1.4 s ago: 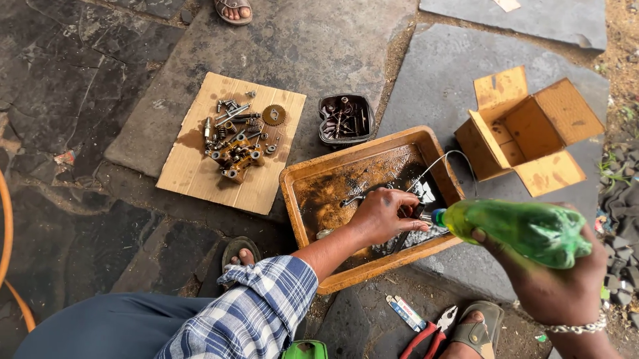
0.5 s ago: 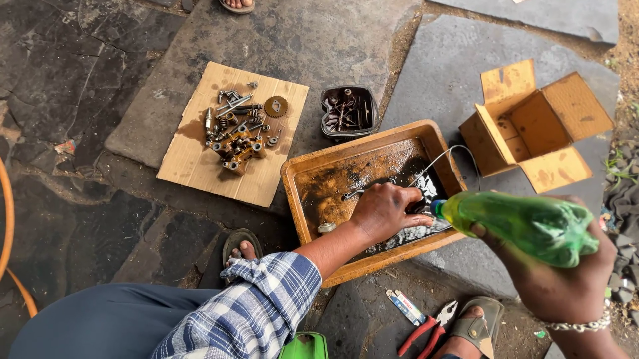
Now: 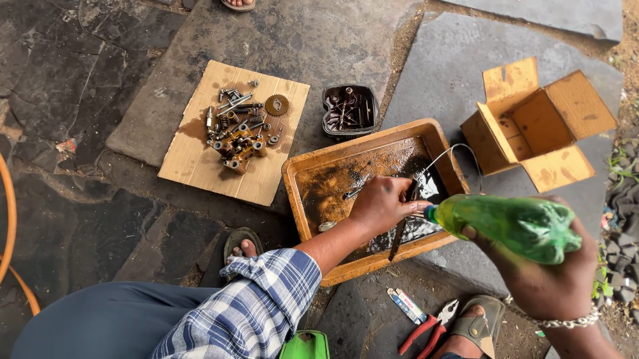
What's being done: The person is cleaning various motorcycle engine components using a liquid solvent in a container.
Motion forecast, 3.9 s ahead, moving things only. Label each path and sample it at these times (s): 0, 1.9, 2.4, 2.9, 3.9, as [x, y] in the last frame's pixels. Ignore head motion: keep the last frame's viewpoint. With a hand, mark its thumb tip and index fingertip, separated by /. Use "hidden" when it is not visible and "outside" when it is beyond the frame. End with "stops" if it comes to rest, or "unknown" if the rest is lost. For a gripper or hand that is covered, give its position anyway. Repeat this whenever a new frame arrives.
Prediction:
green plastic bottle with blue cap: [507, 224] hidden hidden [615, 233] [591, 270]
long black chain guide strip: [402, 221] [189, 120] [210, 127] stops
short metal bolt: hidden [390, 230] [390, 230] [406, 228] [454, 222]
left hand: [431, 208]/[407, 199] [169, 129]/[178, 139] [192, 163]/[171, 176] [392, 236]/[394, 235] [454, 232]/[448, 219]

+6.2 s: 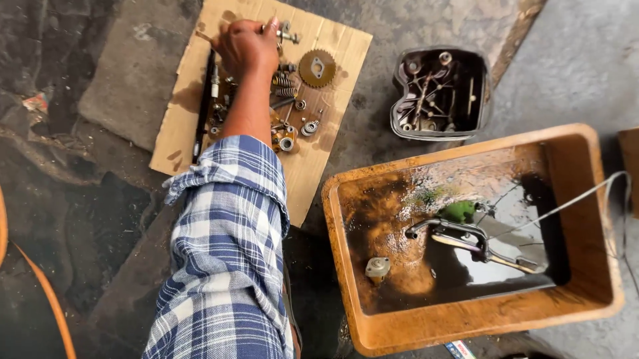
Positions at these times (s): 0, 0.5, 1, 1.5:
short metal bolt: [286, 35] [222, 53] stops
metal chain tensioner with oval flange: [377, 268] [377, 268] [478, 309] [528, 325]
left hand: [278, 26]/[261, 31] [353, 173]/[352, 170] [471, 308]/[464, 279] [521, 319]/[523, 270]

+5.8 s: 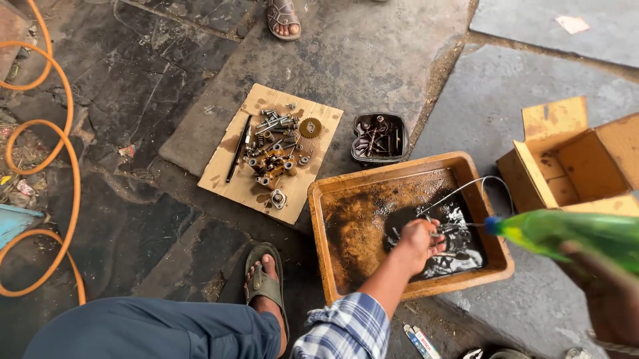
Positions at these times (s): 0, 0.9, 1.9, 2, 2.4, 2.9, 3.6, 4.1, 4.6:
green plastic bottle with blue cap: [574, 237] [558, 289] [552, 283] [551, 282] [566, 280] [551, 277] [625, 251] outside outside
bent metal pipe with black hose: [431, 229] [429, 208] [432, 211] [433, 211] [432, 208] [431, 210] [437, 208] [409, 218] [401, 217]
left hand: [433, 228]/[433, 224] [405, 195]/[434, 199] [411, 197]/[444, 197] [412, 196]/[444, 196] [409, 196]/[441, 194] [408, 196]/[438, 195] [434, 198]/[439, 215] [394, 205]/[397, 207] [387, 224]/[388, 204]
right hand: [584, 265]/[580, 247] [527, 294]/[555, 283] [526, 293]/[555, 275] [527, 294]/[555, 276] [536, 289]/[568, 274] [523, 289]/[557, 274] [604, 258]/outside [638, 249]/outside outside

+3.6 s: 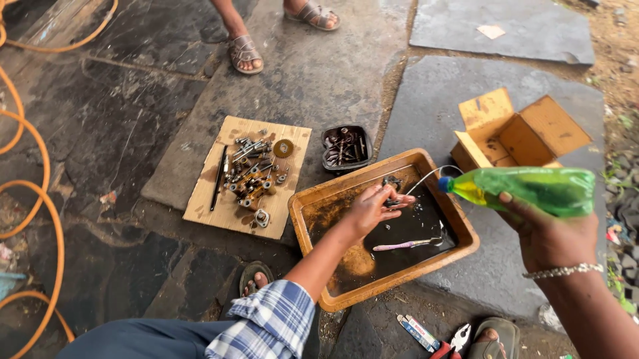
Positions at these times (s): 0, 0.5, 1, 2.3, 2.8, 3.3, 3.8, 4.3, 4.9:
green plastic bottle with blue cap: [524, 190] [544, 180] [544, 180] [491, 206] [469, 208] [461, 210] [453, 209] [447, 208] [445, 207]
bent metal pipe with black hose: [391, 191] [376, 210] [370, 212] [417, 218] [406, 230] [402, 225] [399, 224] [395, 222] [389, 219]
left hand: [387, 184]/[394, 197] [360, 200]/[364, 203] [359, 220]/[357, 203] [388, 215]/[392, 217] [369, 220]/[386, 223] [370, 213]/[381, 217] [368, 209]/[378, 210] [368, 207]/[376, 207] [371, 203]/[376, 199]
right hand: [510, 198]/[532, 173] [530, 186]/[554, 163] [533, 184]/[552, 164] [474, 217]/[495, 192] [452, 221]/[473, 196] [445, 223]/[470, 198] [438, 221]/[464, 197] [430, 219]/[454, 196] [427, 219]/[449, 197]

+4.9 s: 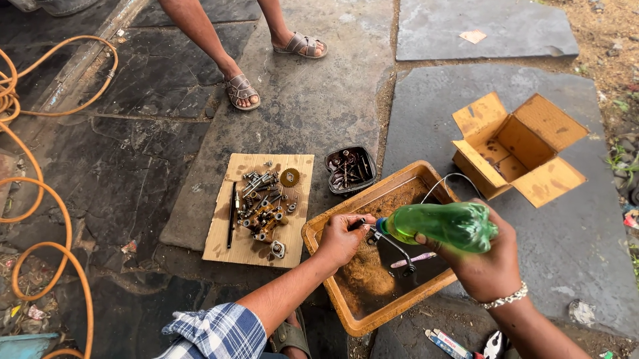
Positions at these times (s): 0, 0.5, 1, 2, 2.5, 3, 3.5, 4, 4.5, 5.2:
green plastic bottle with blue cap: [439, 226] [437, 230] [439, 229] [512, 201] [527, 200] [539, 199] [515, 205] [483, 208] [481, 212] [479, 212]
bent metal pipe with black hose: [389, 241] [385, 241] [387, 242] [393, 244] [396, 230] [369, 230] [368, 217] [362, 216] stops
left hand: [369, 227]/[374, 223] [366, 224]/[368, 218] [371, 220]/[368, 229] [397, 244]/[384, 243] [398, 235]/[383, 236] [374, 254]/[375, 252] [353, 199]/[351, 205] [338, 198]/[345, 203] stops
right hand: [424, 241]/[442, 216] [423, 246]/[437, 218] [424, 245]/[440, 218] [491, 213]/[517, 188] [506, 211]/[527, 190] [524, 210]/[542, 187] [498, 220]/[516, 196] [467, 222]/[487, 195] stops

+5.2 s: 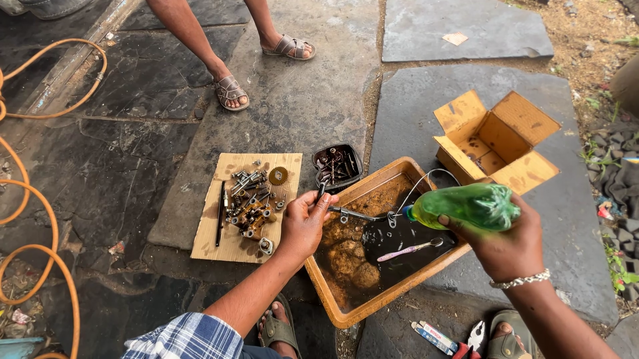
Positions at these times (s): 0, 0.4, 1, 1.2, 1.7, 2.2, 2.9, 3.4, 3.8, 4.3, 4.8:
green plastic bottle with blue cap: [463, 207] [465, 198] [454, 195] [454, 197] [458, 196] [457, 199] [451, 200] [451, 198] [475, 183] [490, 181] [470, 192]
bent metal pipe with black hose: [351, 212] [372, 215] [372, 226] [371, 229] [371, 227] [370, 228] [367, 229] [366, 224] [367, 211] [366, 222] [375, 213]
left hand: [328, 197]/[336, 201] [360, 220]/[367, 214] [373, 241]/[382, 229] [374, 241]/[382, 229] [373, 239]/[381, 227] [372, 240]/[381, 229] [371, 240]/[380, 230] [370, 237]/[378, 226] [370, 224]/[359, 213] [369, 238]/[364, 226] [370, 226]/[362, 215]
right hand: [448, 220]/[470, 194] [458, 209]/[470, 185] [444, 206]/[458, 182] [446, 207]/[457, 183] [449, 211]/[461, 186] [444, 217]/[454, 192] [438, 217]/[446, 192] [441, 210]/[452, 187] [470, 189]/[479, 174] [482, 189]/[493, 172] [463, 203]/[476, 182]

